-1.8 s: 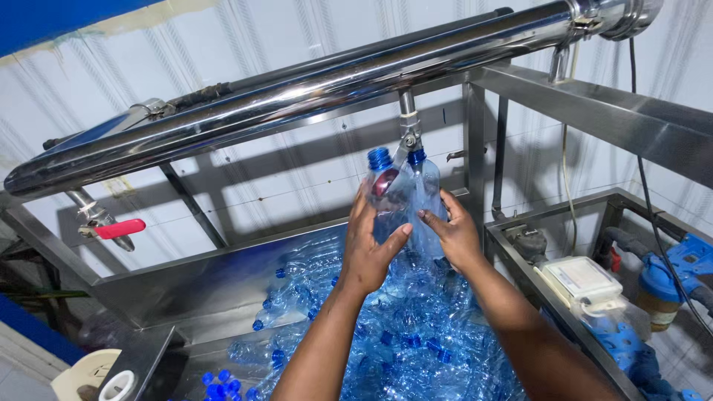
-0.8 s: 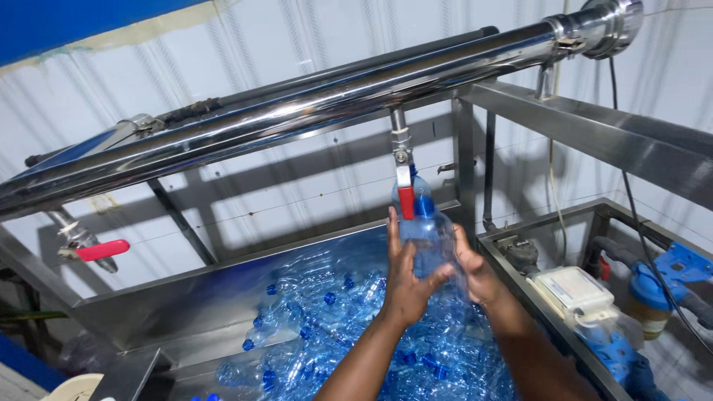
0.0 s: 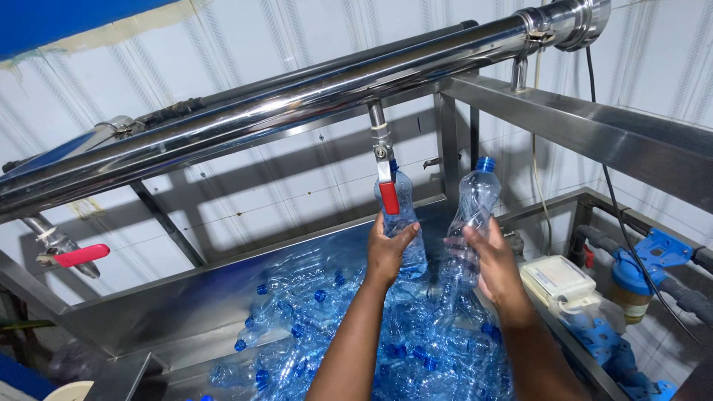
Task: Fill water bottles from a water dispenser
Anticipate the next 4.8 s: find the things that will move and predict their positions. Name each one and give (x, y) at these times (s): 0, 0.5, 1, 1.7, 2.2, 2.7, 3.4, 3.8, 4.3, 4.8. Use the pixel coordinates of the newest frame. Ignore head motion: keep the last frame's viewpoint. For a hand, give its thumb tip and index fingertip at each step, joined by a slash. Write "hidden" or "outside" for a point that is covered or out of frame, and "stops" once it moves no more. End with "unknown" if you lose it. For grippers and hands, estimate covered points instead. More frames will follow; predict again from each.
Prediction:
clear blue plastic bottle: (400, 221) (401, 222) (401, 219) (401, 221) (361, 238) (217, 315) (241, 308) stops
clear blue plastic bottle: (474, 212) (472, 203) (458, 208) (440, 220) (427, 223) (462, 222) (434, 219) (436, 216) (419, 219) (416, 218)
left hand: (424, 226)/(407, 212) (422, 226)/(406, 216) (420, 226)/(404, 217) (419, 217)/(409, 211) (376, 253)/(362, 244) (219, 311)/(216, 312) (247, 309)/(241, 310) (255, 315)/(231, 313) (256, 342)/(255, 319) (269, 315)/(284, 287)
right hand: (469, 230)/(477, 209) (445, 241)/(481, 207) (432, 241)/(463, 212) (431, 249)/(458, 213) (412, 248)/(442, 212) (437, 235)/(451, 232) (412, 237)/(442, 219) (411, 238)/(443, 220) (393, 244)/(426, 226) (384, 252)/(420, 233)

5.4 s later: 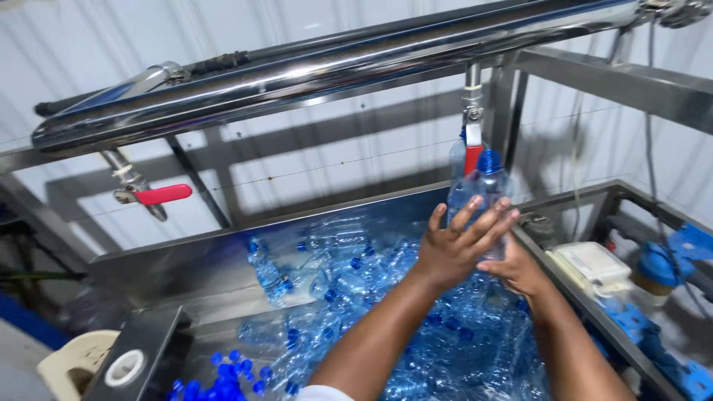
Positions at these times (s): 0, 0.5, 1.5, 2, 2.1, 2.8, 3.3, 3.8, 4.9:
clear blue plastic bottle: (465, 173) (475, 193) (477, 189) (471, 192) (472, 192) (474, 193) (436, 205) (265, 262) (275, 271)
clear blue plastic bottle: (483, 203) (518, 206) (521, 205) (507, 205) (507, 207) (510, 206) (506, 203) (486, 180) (513, 189)
clear blue plastic bottle: hidden (331, 247) (353, 229) hidden hidden hidden hidden hidden hidden
left hand: (477, 232)/(508, 215) (304, 257)/(300, 249) (333, 262)/(319, 259) (464, 381)/(446, 380) (476, 386)/(463, 374) (474, 219)/(448, 202) (448, 227)/(423, 209) (277, 267)/(257, 261) (276, 272)/(269, 273)
right hand: (471, 266)/(482, 216) (496, 260)/(489, 213) (491, 255)/(492, 223) (488, 256)/(483, 222) (488, 256)/(487, 220) (492, 253)/(488, 212) (483, 237)/(516, 205) (458, 210)/(485, 196) (482, 212)/(514, 195)

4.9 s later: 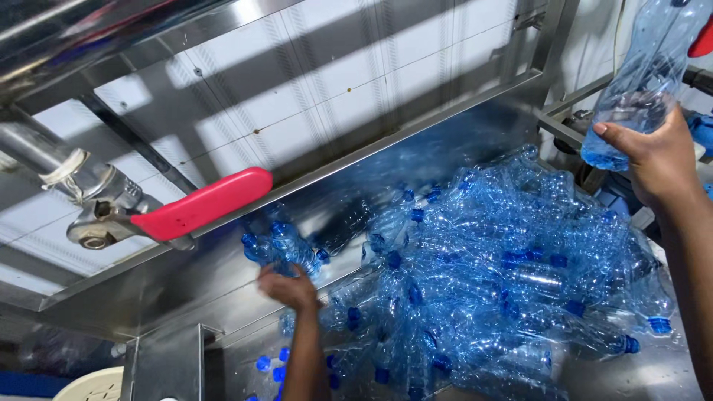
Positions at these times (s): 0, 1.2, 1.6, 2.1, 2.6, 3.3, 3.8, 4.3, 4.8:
clear blue plastic bottle: (644, 84) (603, 85) (602, 55) (589, 86) (625, 102) (614, 100) (624, 98) (624, 106) (601, 104)
clear blue plastic bottle: hidden (431, 195) (632, 127) (594, 135) (661, 87) (667, 88) (669, 98) (664, 97) (639, 90)
left hand: (292, 258)/(280, 260) (420, 213)/(442, 188) (629, 170)/(662, 147) (606, 87)/(567, 68) (656, 93)/(608, 83) (643, 94)/(592, 83) (653, 94)/(602, 81) (653, 96)/(599, 83) (630, 85)/(589, 74)
right hand: (592, 126)/(638, 92) (558, 139)/(595, 105) (640, 180)/(580, 110) (616, 198)/(572, 134) (650, 159)/(641, 115) (656, 139)/(651, 107) (657, 141)/(655, 110) (638, 170)/(652, 105) (623, 146)/(655, 85)

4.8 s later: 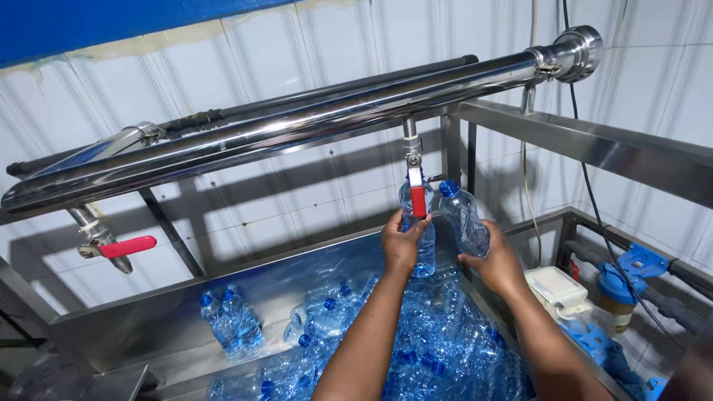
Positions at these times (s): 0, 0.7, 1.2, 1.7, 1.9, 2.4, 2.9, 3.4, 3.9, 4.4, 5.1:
clear blue plastic bottle: (419, 226) (279, 269) (263, 310) (264, 308) (268, 313) stops
clear blue plastic bottle: (465, 223) (400, 226) (394, 220) (379, 222) (382, 223) (368, 230) (395, 227) (419, 211) (438, 228) stops
clear blue plastic bottle: hidden hidden hidden hidden hidden hidden (254, 322) (450, 240) (467, 230) (467, 213) (470, 215)
left hand: (436, 217)/(421, 208) (294, 277)/(273, 276) (254, 308)/(252, 314) (277, 311)/(252, 312) (268, 329)/(253, 329) outside/(256, 377) (268, 322)/(259, 306) (453, 258)/(435, 237) (454, 221)/(427, 209) (451, 221)/(430, 215) (449, 223)/(430, 218)
right hand: (456, 258)/(479, 221) (402, 251)/(435, 225) (416, 255)/(451, 228) (410, 256)/(445, 231) (414, 258)/(448, 234) (407, 258)/(438, 234) (406, 250)/(443, 230) (445, 293)/(439, 244) (458, 266)/(448, 240) (473, 238)/(465, 229) (456, 252)/(465, 231)

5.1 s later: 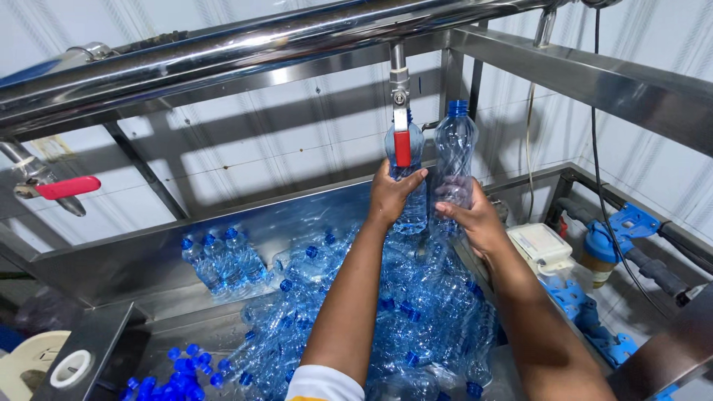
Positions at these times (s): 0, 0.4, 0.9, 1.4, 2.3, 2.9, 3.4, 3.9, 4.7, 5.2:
clear blue plastic bottle: (407, 178) (407, 179) (408, 183) (404, 182) (221, 257) (185, 278) (185, 272) (179, 272) stops
clear blue plastic bottle: (453, 165) (447, 170) (447, 173) (444, 185) (432, 167) (430, 177) (426, 185) (421, 175) (405, 177) (406, 179)
clear blue plastic bottle: hidden hidden hidden hidden hidden hidden hidden hidden (450, 309) (449, 291)
left hand: (429, 173)/(411, 167) (427, 175)/(410, 167) (432, 175)/(413, 166) (427, 172)/(412, 167) (239, 259)/(229, 258) (171, 274)/(176, 269) (174, 281)/(178, 281) (286, 241)/(283, 229) (421, 188)/(406, 180) (423, 188)/(407, 179)
right hand: (434, 205)/(447, 182) (428, 216)/(447, 183) (426, 211)/(454, 178) (434, 217)/(464, 182) (404, 191)/(433, 180) (407, 189)/(441, 176) (409, 191)/(432, 176) (391, 210)/(433, 182) (448, 294)/(447, 266) (452, 259)/(463, 253)

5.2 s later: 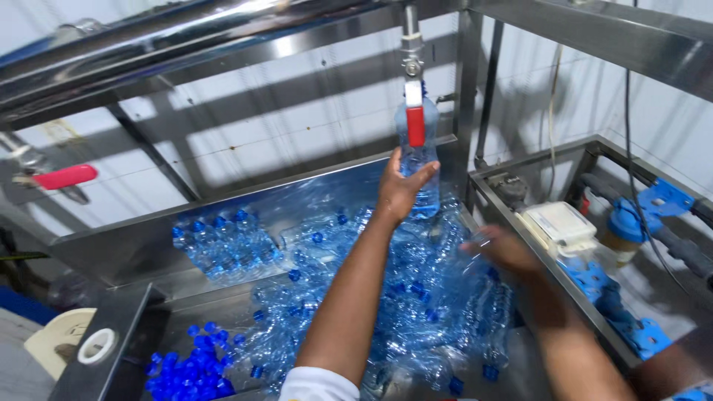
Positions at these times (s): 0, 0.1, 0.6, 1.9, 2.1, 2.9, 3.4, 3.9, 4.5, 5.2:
clear blue plastic bottle: (419, 158) (419, 159) (422, 159) (421, 160) (419, 160) (420, 161) (333, 188) (261, 235) (283, 235) (280, 236)
clear blue plastic bottle: (462, 273) (487, 234) (476, 161) (464, 148) (462, 151) (467, 153) (444, 153) (436, 152) (453, 147) (436, 150)
left hand: (437, 167)/(420, 158) (436, 165)/(404, 151) (441, 166)/(425, 156) (442, 166)/(423, 151) (440, 168)/(419, 152) (441, 152)/(422, 144) (350, 199)/(325, 192) (270, 232)/(254, 232) (275, 235)/(275, 242) (274, 312)/(268, 317)
right hand: (466, 241)/(479, 234) (508, 206)/(509, 206) (448, 216)/(472, 180) (440, 192)/(464, 167) (440, 193)/(465, 168) (452, 192)/(487, 160) (425, 192)/(453, 159) (407, 184)/(442, 160) (420, 184)/(455, 157) (413, 181)/(441, 156)

